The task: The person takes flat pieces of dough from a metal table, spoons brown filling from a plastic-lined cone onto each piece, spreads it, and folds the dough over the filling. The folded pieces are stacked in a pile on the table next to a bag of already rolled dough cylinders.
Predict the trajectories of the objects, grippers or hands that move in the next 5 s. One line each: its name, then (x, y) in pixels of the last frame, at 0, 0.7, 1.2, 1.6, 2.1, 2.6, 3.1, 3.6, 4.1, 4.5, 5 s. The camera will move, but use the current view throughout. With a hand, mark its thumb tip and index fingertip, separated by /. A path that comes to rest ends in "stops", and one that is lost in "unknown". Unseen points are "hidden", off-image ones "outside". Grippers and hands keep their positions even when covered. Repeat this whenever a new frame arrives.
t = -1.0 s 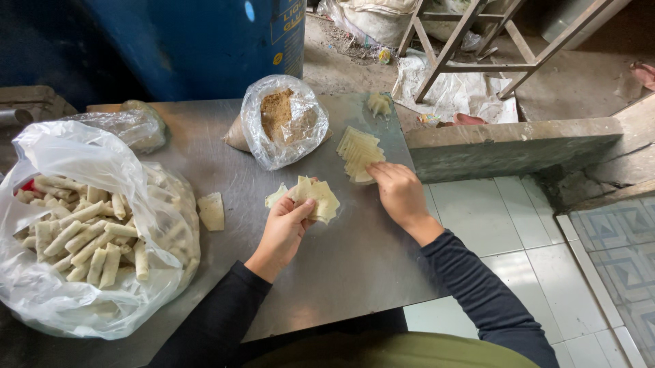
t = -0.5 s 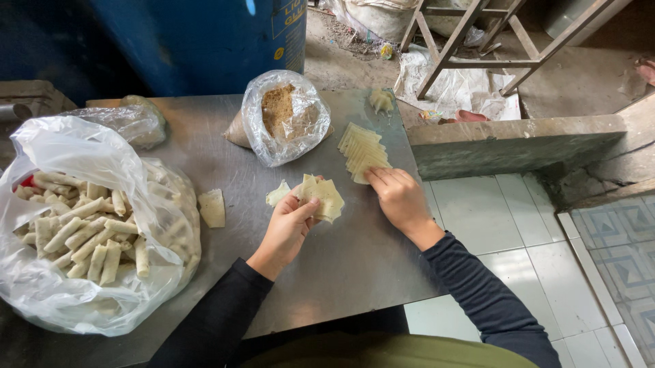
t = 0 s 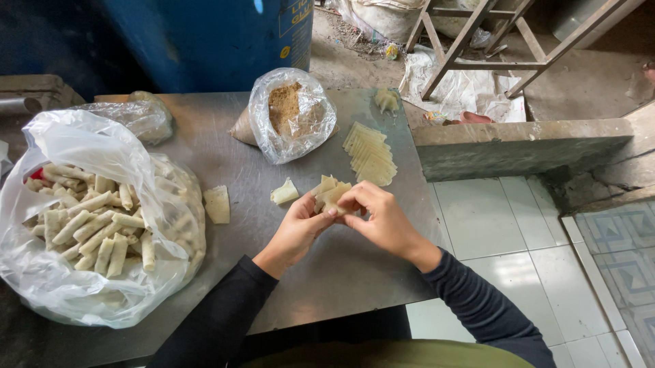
stack of pale dough wrappers: (329, 193) (329, 199) (327, 200) (332, 201) (332, 204) (330, 205) (325, 205) (325, 202) (331, 205) (337, 206) (330, 201)
thin square dough wrapper: (341, 197) (359, 180) (373, 173) (373, 174) (376, 174) (376, 174) hidden hidden hidden hidden hidden
thin square dough wrapper: hidden hidden hidden hidden (343, 203) (345, 200) (372, 173) (373, 174) (377, 176) hidden hidden
thin square dough wrapper: hidden hidden hidden hidden hidden hidden hidden hidden (340, 203) (375, 174) (373, 179)
left hand: (332, 209)/(339, 190) (330, 205)/(334, 185) (324, 200)/(329, 185) (330, 210)/(334, 185) (335, 222)/(342, 194) (340, 211)/(345, 196) (327, 203)/(332, 193) (319, 197)/(326, 186) (336, 225)/(342, 193) (333, 222)/(342, 190) (329, 212)/(333, 182)
right hand: (343, 219)/(343, 205) (370, 183)/(369, 182) (389, 181)/(379, 176) (386, 184)/(377, 178) (357, 205)/(352, 201) (351, 216)/(349, 212) (377, 168)/(375, 166) (383, 187)/(375, 180) (343, 229)/(347, 200) (384, 178)/(377, 176) (384, 189)/(379, 185)

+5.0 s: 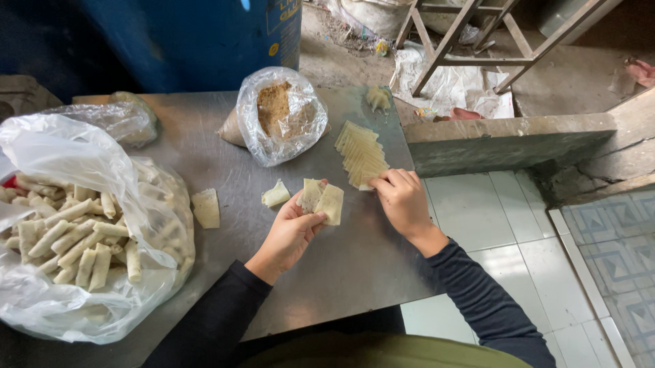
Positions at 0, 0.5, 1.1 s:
right hand: (378, 188)/(372, 185) (390, 166)/(390, 164) (377, 191)/(370, 186)

